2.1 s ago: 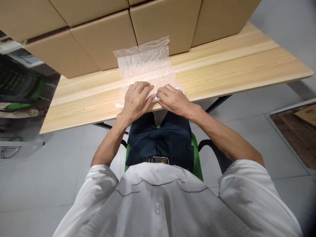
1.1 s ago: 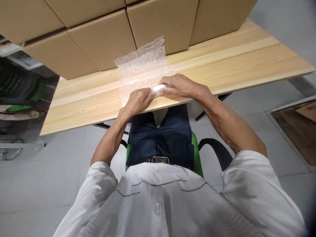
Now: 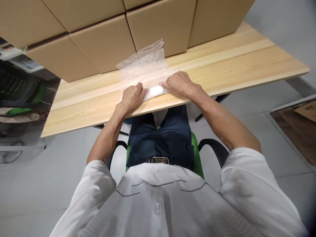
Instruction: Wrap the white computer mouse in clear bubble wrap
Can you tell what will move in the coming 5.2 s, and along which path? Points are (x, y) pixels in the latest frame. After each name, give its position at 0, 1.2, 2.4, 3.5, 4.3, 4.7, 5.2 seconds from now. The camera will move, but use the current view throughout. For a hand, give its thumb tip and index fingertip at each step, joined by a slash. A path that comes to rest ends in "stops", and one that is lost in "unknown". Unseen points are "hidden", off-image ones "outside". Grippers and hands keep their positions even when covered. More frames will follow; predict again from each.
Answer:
white computer mouse: (156, 90) (160, 90) (153, 90) (148, 90) (155, 88) (158, 88) (155, 91)
left hand: (146, 89)/(143, 93) (157, 96)/(157, 91) (143, 96)/(140, 100) (127, 98)/(119, 101) (152, 92)/(155, 89) stops
right hand: (155, 84)/(163, 87) (166, 81)/(171, 87) (158, 93)/(156, 93) (154, 84)/(156, 88) (154, 84)/(155, 86) (169, 78)/(167, 80) (158, 92)/(151, 88)

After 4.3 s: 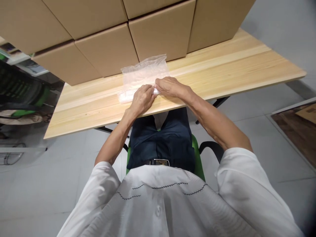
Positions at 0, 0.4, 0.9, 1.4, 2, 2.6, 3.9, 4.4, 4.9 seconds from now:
clear bubble wrap sheet: (145, 79) (146, 80) (147, 80) (146, 84) (148, 84) (146, 84) (149, 84) (149, 84) (152, 89)
left hand: (153, 95)/(156, 92) (154, 96)/(156, 94) (154, 96)/(156, 93) (154, 98)/(154, 97) (143, 89)/(142, 95) (132, 86)/(131, 86) (155, 98)/(157, 92) (150, 100)/(156, 94) (154, 99)/(155, 95)
right hand: (155, 87)/(156, 89) (169, 81)/(167, 83) (159, 95)/(152, 91) (158, 99)/(153, 96) (156, 87)/(159, 92) (155, 88)/(158, 91) (159, 95)/(152, 92) (159, 96)/(154, 94) (159, 97)/(158, 96)

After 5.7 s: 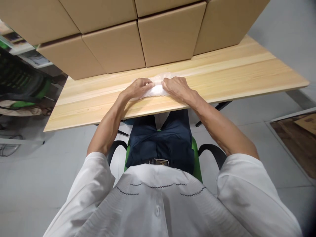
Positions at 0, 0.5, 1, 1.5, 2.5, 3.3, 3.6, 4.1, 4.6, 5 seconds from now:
clear bubble wrap sheet: (157, 86) (153, 86) (149, 87) (155, 86) (159, 89) (160, 88) (160, 86) stops
white computer mouse: (157, 90) (155, 88) (155, 89) (160, 88) (160, 90) (161, 89) (160, 87) (162, 85) stops
left hand: (154, 86)/(151, 90) (144, 90)/(138, 92) (115, 80)/(116, 82) (163, 96)/(161, 83) (161, 96)/(158, 90) (157, 95)/(156, 93) (157, 91)/(155, 93) (157, 85)/(149, 90) (153, 81)/(144, 86) (151, 81)/(144, 88)
right hand: (163, 83)/(164, 85) (166, 86)/(165, 87) (164, 88)/(165, 88) (162, 82)/(165, 86) (167, 94)/(159, 86) (166, 92)/(164, 90) (167, 87)/(167, 89) (167, 79)/(169, 86) (168, 77)/(171, 85) (167, 76)/(171, 84)

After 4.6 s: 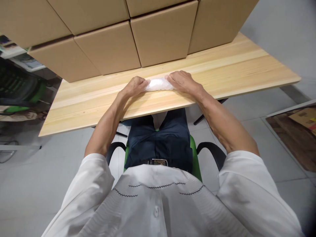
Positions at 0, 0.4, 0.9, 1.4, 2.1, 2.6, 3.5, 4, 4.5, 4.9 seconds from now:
clear bubble wrap sheet: (157, 84) (157, 84) (154, 84) (159, 83) (160, 83) (156, 84) (153, 83) (151, 83) (148, 76) (140, 76)
white computer mouse: (157, 84) (157, 84) (155, 84) (159, 83) (161, 83) (156, 83) (153, 83) (151, 83) (149, 74) (140, 73)
left hand: (150, 82)/(140, 87) (147, 82)/(141, 89) (141, 81)/(138, 86) (165, 89)/(158, 73) (165, 90)/(157, 84) (157, 92)/(155, 78) (147, 86)/(149, 79) (145, 85)/(147, 82) (146, 73)/(145, 76) (143, 70)/(140, 71)
right hand: (164, 76)/(168, 85) (163, 76)/(168, 84) (161, 81)/(167, 85) (164, 77)/(169, 84) (182, 65)/(181, 69) (165, 90)/(159, 78) (161, 87)/(160, 84) (161, 86)/(159, 84) (159, 83)/(156, 78) (151, 81)/(147, 68)

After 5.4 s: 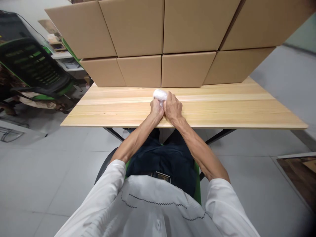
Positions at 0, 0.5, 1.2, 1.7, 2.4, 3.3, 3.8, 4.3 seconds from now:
clear bubble wrap sheet: (160, 97) (158, 95) (163, 105) (161, 102) stops
left hand: (161, 98)/(159, 97) (165, 91)/(164, 95) (169, 95)/(165, 97) (165, 88)/(160, 97) (158, 94)/(157, 100) (159, 99)/(154, 101) stops
right hand: (168, 101)/(168, 92) (166, 102)/(164, 95) (163, 98)/(165, 102) (165, 100)/(166, 103) (165, 101)/(163, 101) (166, 100)/(162, 104) (167, 102)/(165, 103) unknown

